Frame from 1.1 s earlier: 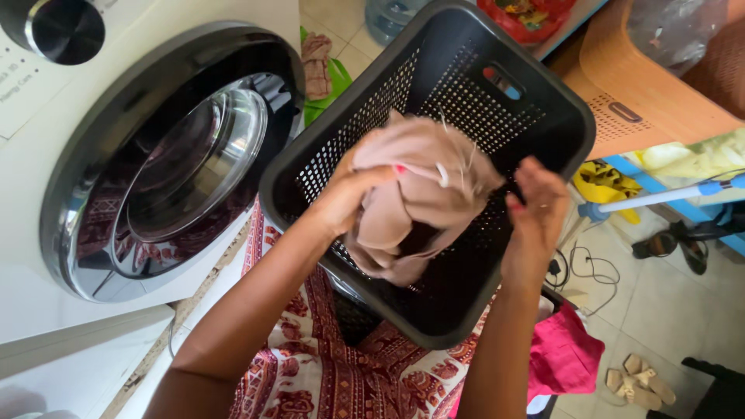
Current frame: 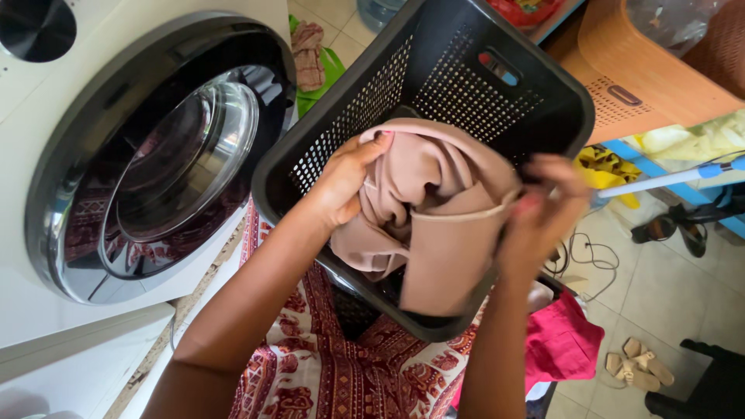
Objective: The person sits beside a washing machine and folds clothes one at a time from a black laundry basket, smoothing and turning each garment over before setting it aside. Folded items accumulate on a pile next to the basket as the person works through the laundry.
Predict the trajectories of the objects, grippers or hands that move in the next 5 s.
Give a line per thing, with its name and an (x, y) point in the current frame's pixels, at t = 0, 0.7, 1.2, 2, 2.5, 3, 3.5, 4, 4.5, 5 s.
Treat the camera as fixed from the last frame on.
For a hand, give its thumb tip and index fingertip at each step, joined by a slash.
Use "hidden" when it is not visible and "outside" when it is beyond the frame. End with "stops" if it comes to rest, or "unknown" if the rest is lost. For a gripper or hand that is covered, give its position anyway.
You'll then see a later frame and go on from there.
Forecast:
dusty pink garment: (431, 209) (446, 204) (422, 186) (466, 178) (446, 243) (396, 201) (484, 171) (416, 198) (428, 194) (429, 195)
left hand: (386, 140)/(400, 141) (406, 188)/(403, 137) (388, 152)/(415, 154) (358, 168)/(363, 145) (429, 208)/(434, 188) (378, 134)/(393, 133) (399, 225)/(400, 153) (400, 161)/(406, 157) (430, 137)/(438, 123) (443, 179)/(444, 171)
right hand: (512, 192)/(533, 172) (501, 212)/(504, 158) (438, 219)/(439, 211) (637, 201)/(624, 212) (501, 177)/(485, 186) (402, 205)/(411, 186) (580, 149)/(579, 138) (444, 203)/(457, 200) (481, 166)/(487, 158) (497, 179)/(486, 179)

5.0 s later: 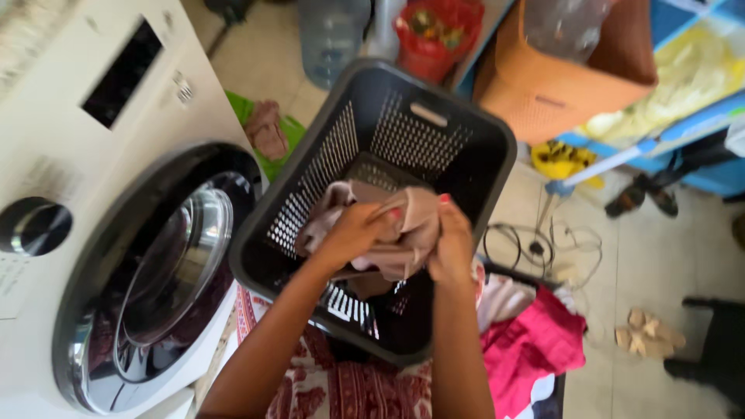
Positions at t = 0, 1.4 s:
dusty pink garment: (390, 230) (442, 214)
left hand: (396, 216)/(397, 207) (365, 196)/(347, 159)
right hand: (446, 202)/(436, 204) (563, 214)/(569, 223)

